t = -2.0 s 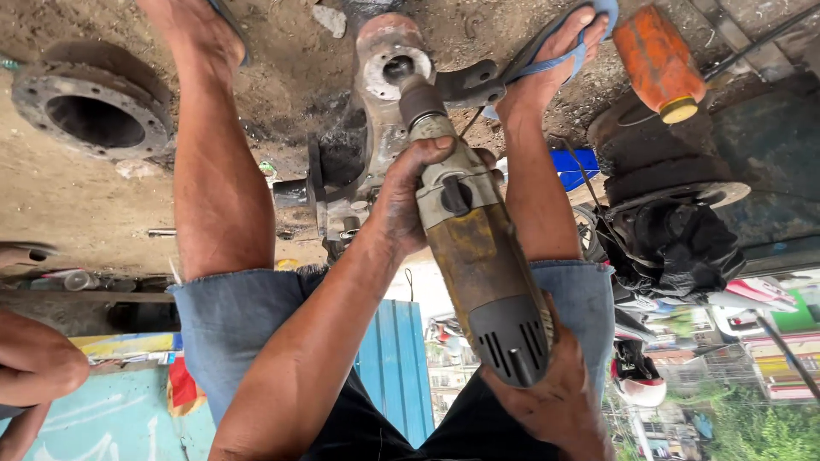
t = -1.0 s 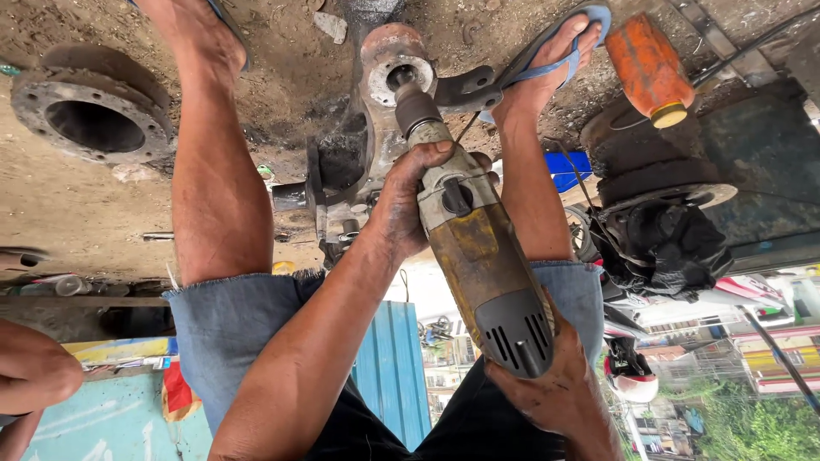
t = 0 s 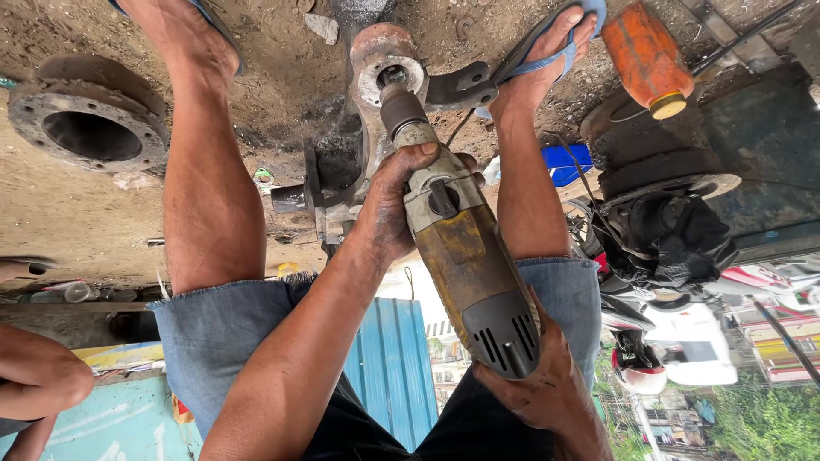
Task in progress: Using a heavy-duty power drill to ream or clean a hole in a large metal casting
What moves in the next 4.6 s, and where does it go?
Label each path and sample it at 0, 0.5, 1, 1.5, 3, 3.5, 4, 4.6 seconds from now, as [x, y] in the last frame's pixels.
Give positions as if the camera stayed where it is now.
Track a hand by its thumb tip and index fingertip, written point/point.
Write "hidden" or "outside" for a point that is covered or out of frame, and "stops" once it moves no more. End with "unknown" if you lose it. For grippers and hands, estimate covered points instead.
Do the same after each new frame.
yellow and grey power drill: [456, 232] [462, 233] [463, 236] [453, 243] [454, 243] [460, 239] [451, 239] [443, 242]
left hand: [434, 150]/[457, 159] [442, 149]/[461, 156] [441, 153]/[452, 159] [437, 158]/[452, 164] [442, 158]/[424, 158] [449, 157]/[446, 161] [444, 159]/[438, 155] [435, 161]/[418, 162]
right hand: [478, 361]/[513, 283] [484, 366]/[534, 291] [485, 363]/[508, 308] [471, 376]/[522, 326] [446, 376]/[464, 351] [465, 368]/[516, 329] [448, 370]/[478, 346] [440, 374]/[474, 345]

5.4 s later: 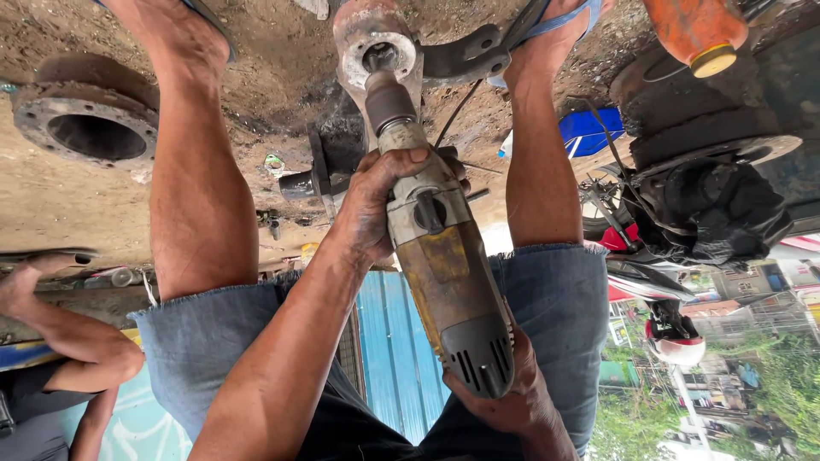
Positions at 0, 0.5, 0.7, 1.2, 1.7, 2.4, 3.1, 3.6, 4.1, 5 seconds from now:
yellow and grey power drill: [437, 237] [434, 242] [428, 234] [428, 237] [422, 235] [417, 236] [428, 237] [428, 233] [429, 233] [447, 224]
left hand: [422, 160]/[441, 164] [417, 168]/[440, 162] [405, 159]/[432, 162] [404, 160]/[437, 162] [394, 160]/[435, 160] [393, 162]/[428, 163] [399, 160]/[431, 156] [393, 159]/[427, 152] [396, 160]/[428, 155] [396, 143]/[433, 137]
right hand: [445, 372]/[466, 338] [440, 375]/[462, 339] [442, 367]/[472, 304] [438, 358]/[464, 315] [440, 360]/[463, 313] [447, 367]/[464, 311] [462, 363]/[479, 304] [473, 372]/[492, 284] [467, 370]/[481, 285] [517, 381]/[519, 269]

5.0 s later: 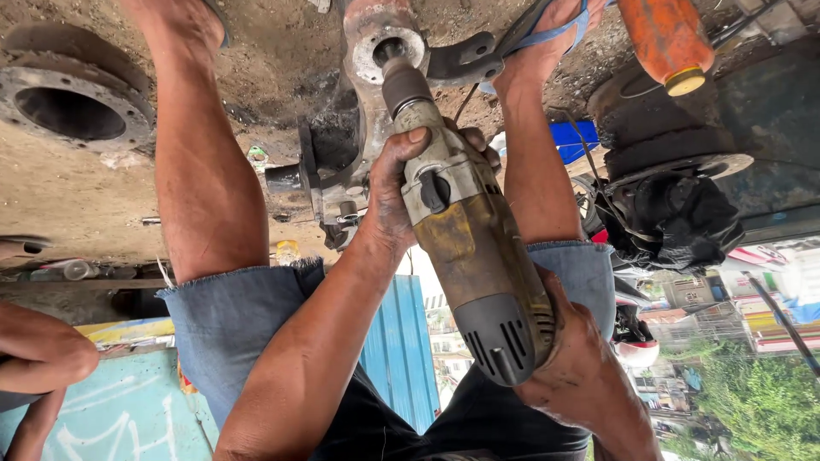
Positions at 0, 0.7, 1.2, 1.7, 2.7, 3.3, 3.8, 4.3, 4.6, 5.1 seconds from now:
yellow and grey power drill: [461, 218] [447, 225] [464, 219] [468, 221] [471, 223] [471, 217] [469, 217] [467, 217] [478, 220] [475, 214]
left hand: [421, 138]/[456, 135] [426, 142]/[457, 146] [442, 134]/[464, 143] [445, 138]/[472, 146] [448, 140]/[472, 145] [449, 132]/[471, 138] [448, 132]/[468, 138] [449, 128]/[465, 135] [455, 133]/[481, 142] [448, 126]/[475, 135]
right hand: [519, 367]/[521, 264] [466, 354]/[490, 292] [480, 374]/[543, 296] [483, 369]/[547, 309] [480, 365]/[543, 310] [478, 360]/[538, 313] [475, 364]/[530, 321] [470, 364]/[536, 323] [484, 364]/[549, 322] [483, 357]/[544, 310]

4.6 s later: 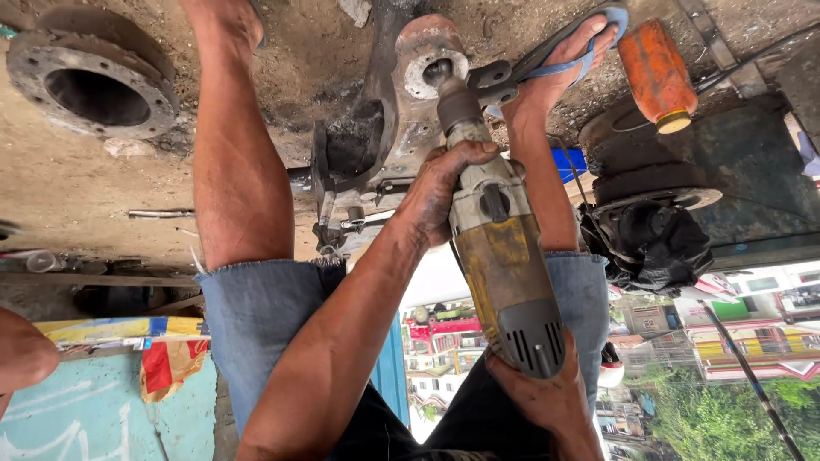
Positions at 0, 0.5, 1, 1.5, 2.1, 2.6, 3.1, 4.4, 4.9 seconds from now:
yellow and grey power drill: [496, 228] [495, 223] [487, 232] [487, 231] [490, 233] [493, 225] [491, 222] [480, 221] [499, 207]
left hand: [490, 151]/[508, 160] [484, 144]/[503, 154] [480, 153]/[495, 160] [483, 152]/[498, 160] [487, 154]/[494, 162] [488, 145]/[504, 154] [485, 143]/[499, 151] [478, 143]/[483, 150] [489, 127]/[492, 128]
right hand: [493, 360]/[548, 324] [493, 353]/[545, 313] [484, 367]/[526, 332] [480, 370]/[540, 336] [483, 367]/[547, 333] [487, 360]/[544, 323] [487, 359]/[544, 321] [476, 362]/[524, 329] [507, 354]/[553, 307]

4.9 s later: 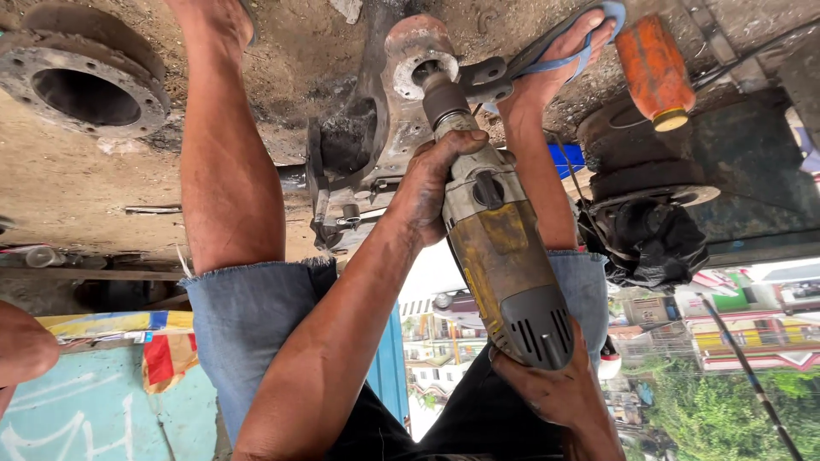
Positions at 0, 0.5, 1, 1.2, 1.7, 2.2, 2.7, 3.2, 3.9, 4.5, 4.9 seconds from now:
yellow and grey power drill: [491, 215] [484, 219] [485, 219] [481, 218] [488, 211] [486, 211] [483, 218] [523, 288] outside outside outside
left hand: [481, 138]/[484, 139] [474, 138]/[481, 145] [477, 141]/[483, 143] [472, 137]/[487, 149] [474, 133]/[487, 143] [472, 133]/[484, 141] [471, 138]/[487, 148] [530, 221]/[508, 210] unknown
right hand: [497, 359]/[544, 312] [493, 369]/[542, 316] [498, 369]/[543, 316] [499, 364]/[541, 301] [499, 352]/[521, 334] [498, 355]/[524, 332] [500, 359]/[534, 292] [512, 412]/[515, 382] outside outside outside

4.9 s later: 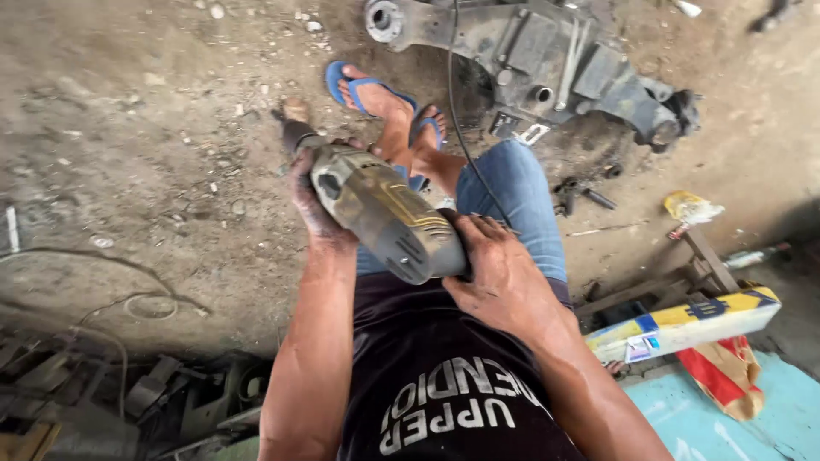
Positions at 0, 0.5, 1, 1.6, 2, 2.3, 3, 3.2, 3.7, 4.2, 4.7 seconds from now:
yellow and grey power drill: [373, 209] [375, 209] [364, 196] [365, 192] [368, 197] [366, 202] [362, 192] [375, 177] [393, 154] [375, 129] [358, 97]
long metal calipers: [573, 61] [573, 61] [573, 61] [573, 61] [573, 61] [573, 61] [573, 61] [573, 61] [548, 67] [563, 57] [383, 23]
left hand: [307, 156]/[336, 146] [319, 150]/[349, 147] [313, 137]/[344, 137] [316, 129]/[348, 135] [324, 134]/[358, 137] [320, 140]/[356, 143] [317, 128]/[356, 128] [331, 110]/[358, 98] [364, 128]/[387, 123] [352, 105]/[368, 100] [341, 81]/[356, 78]
right hand: [445, 278]/[449, 227] [433, 292]/[438, 236] [405, 278]/[418, 230] [404, 277]/[419, 231] [404, 282]/[419, 232] [401, 285]/[416, 238] [408, 284]/[421, 220] [462, 263]/[468, 194] [540, 105]/[552, 104] [575, 102]/[586, 90] [402, 72]/[410, 56]

